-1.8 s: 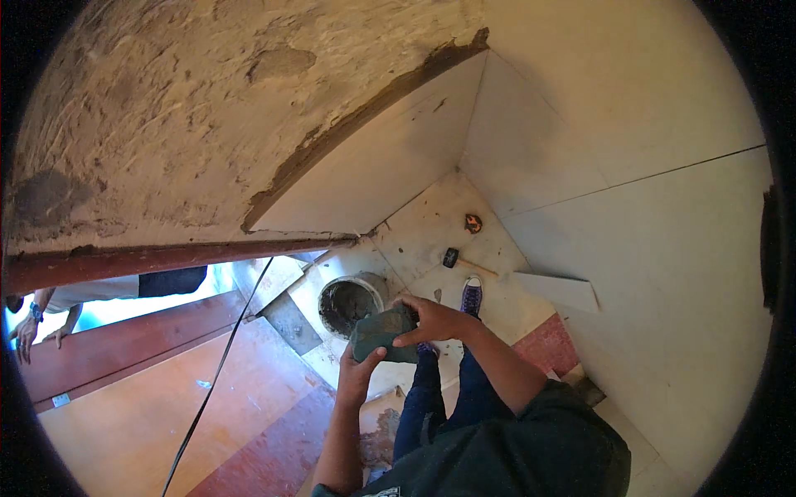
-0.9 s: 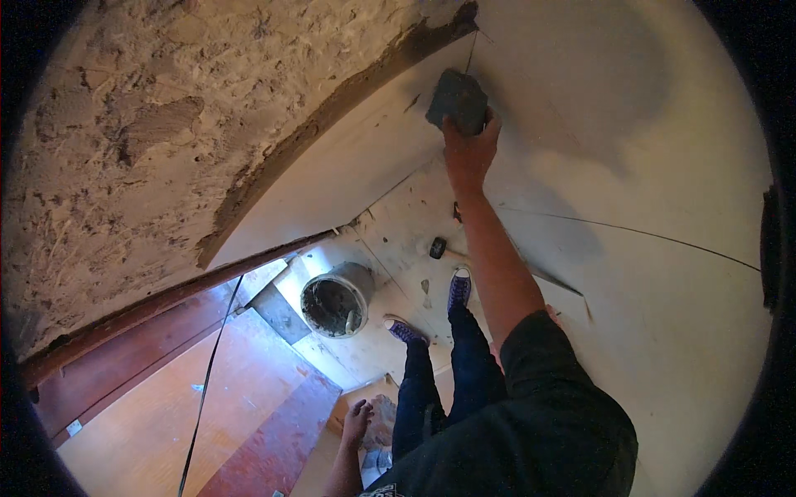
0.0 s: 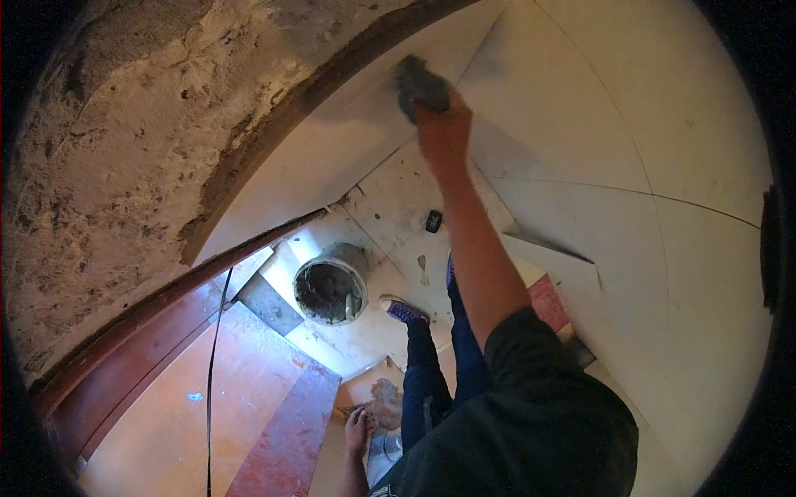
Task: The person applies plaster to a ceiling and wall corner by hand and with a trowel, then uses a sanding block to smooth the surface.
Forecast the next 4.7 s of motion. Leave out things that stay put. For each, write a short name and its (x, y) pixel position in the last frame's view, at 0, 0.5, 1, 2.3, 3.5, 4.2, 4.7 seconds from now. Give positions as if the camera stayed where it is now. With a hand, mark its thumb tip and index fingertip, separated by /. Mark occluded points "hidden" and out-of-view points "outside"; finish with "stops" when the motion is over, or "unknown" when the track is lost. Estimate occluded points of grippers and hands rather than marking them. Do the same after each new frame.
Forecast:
dark green sponge: (422, 88) (451, 112) (498, 82) (498, 133) (400, 310) (387, 278) (325, 224)
left hand: (364, 411)/(365, 407) (362, 404)/(363, 399) (366, 408)/(368, 403) (379, 385)/(374, 377) (399, 302)/(393, 288) (365, 355)/(362, 350) (354, 421)/(355, 421)
right hand: (415, 101)/(427, 85) (441, 129)/(456, 106) (502, 89)/(507, 73) (549, 133)/(494, 110) (423, 347)/(407, 280) (385, 274)/(386, 262) (323, 216)/(333, 212)

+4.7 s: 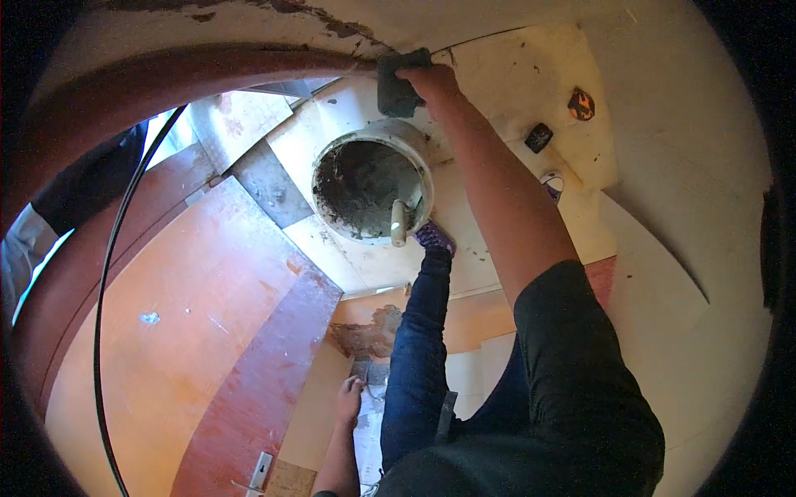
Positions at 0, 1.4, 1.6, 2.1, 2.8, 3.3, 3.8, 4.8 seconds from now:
dark green sponge: (400, 82) (332, 54) (285, 38) hidden hidden hidden outside (681, 302)
left hand: (358, 379)/(358, 376) (372, 383)/(374, 374) (372, 385)/(374, 374) (370, 382)/(371, 372) (367, 385)/(370, 373) (360, 385)/(364, 374) (358, 388)/(360, 377) (370, 406)/(371, 397)
right hand: (403, 69)/(417, 70) (332, 16)/(342, 17) outside unknown

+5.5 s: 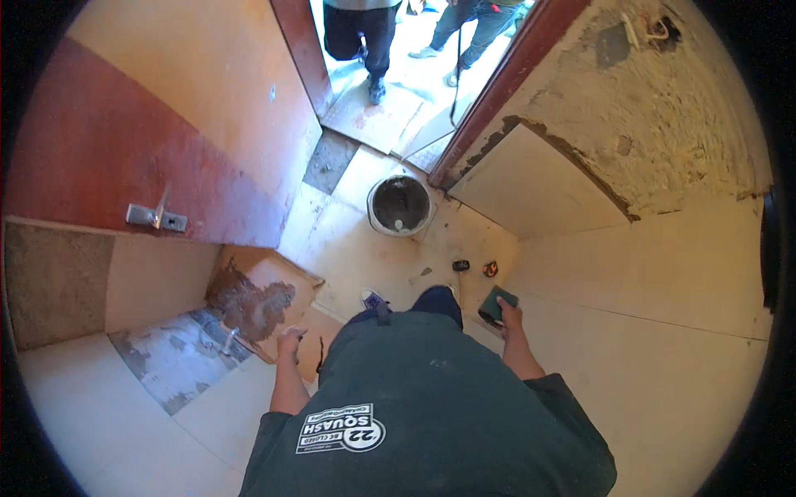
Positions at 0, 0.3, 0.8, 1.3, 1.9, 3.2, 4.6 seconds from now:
dark green sponge: (498, 306) (456, 261) (432, 237) (379, 171) (337, 114) (294, 132) (285, 112)
left hand: (299, 331)/(300, 328) (287, 371)/(291, 369) (293, 360)/(294, 359) (242, 228)/(244, 227) (321, 107)/(328, 118) (291, 129)/(289, 135) (283, 106)/(281, 112)
right hand: (499, 299)/(505, 298) (455, 256)/(463, 252) (424, 229)/(434, 226) (377, 167)/(387, 164) (341, 101)/(346, 110) (391, 247)/(389, 252) (352, 247)/(351, 250)

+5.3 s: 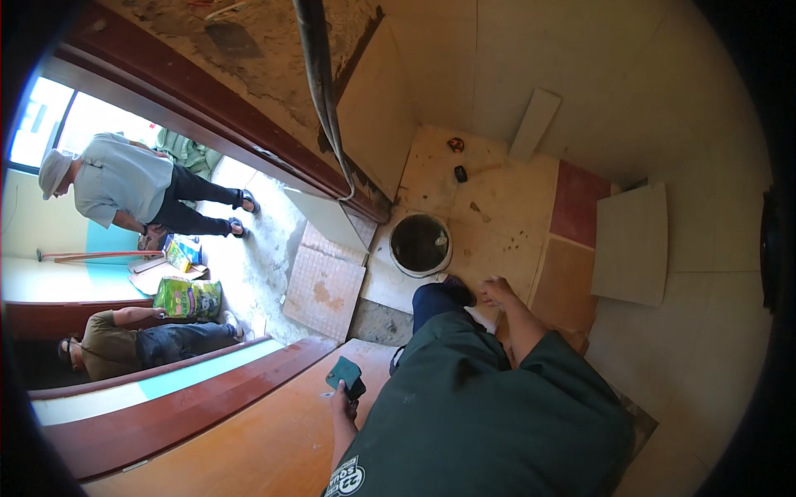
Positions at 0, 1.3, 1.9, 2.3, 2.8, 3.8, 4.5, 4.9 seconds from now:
dark green sponge: (346, 376) (343, 356) (372, 348) (375, 353) (374, 345) (376, 357) (335, 358) (326, 360)
left hand: (339, 381)/(343, 383) (335, 361)/(344, 364) (368, 352)/(372, 356) (371, 359)/(375, 363) (371, 350)/(373, 353) (373, 361)/(375, 363) (330, 361)/(332, 365) (321, 361)/(323, 367)
right hand: (482, 284)/(483, 284) (499, 273)/(497, 277) (524, 234)/(522, 240) (533, 240)/(530, 245) (538, 240)/(534, 244) (529, 238)/(526, 241) (488, 287)/(489, 294) (446, 267)/(449, 271)

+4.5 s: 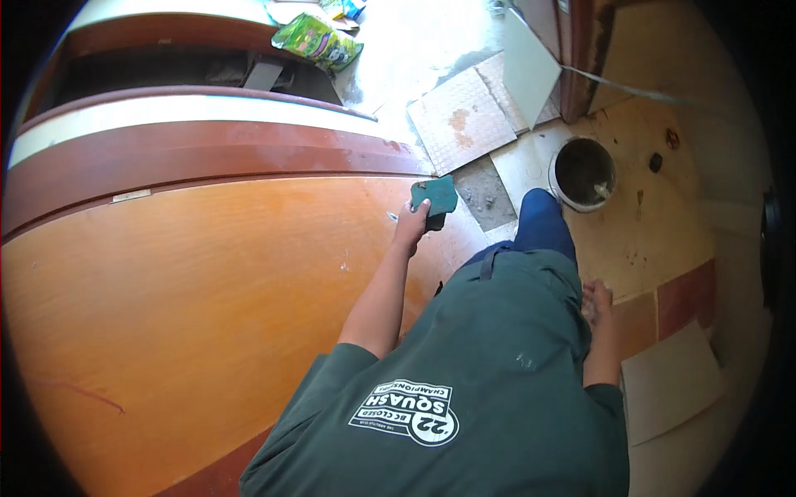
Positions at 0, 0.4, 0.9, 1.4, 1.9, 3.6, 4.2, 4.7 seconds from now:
dark green sponge: (434, 199) (422, 190) (361, 106) (323, 79) (314, 83) (348, 64) outside outside
left hand: (428, 199)/(425, 201) (416, 188)/(411, 193) (354, 108)/(361, 116) (315, 80)/(324, 87) (307, 83)/(317, 89) (342, 64)/(345, 68) outside outside
right hand: (597, 278)/(591, 283) (592, 225)/(589, 229) (514, 72)/(517, 79) (456, 25)/(465, 32) (393, 3)/(401, 8) (436, 132)/(442, 142) outside outside

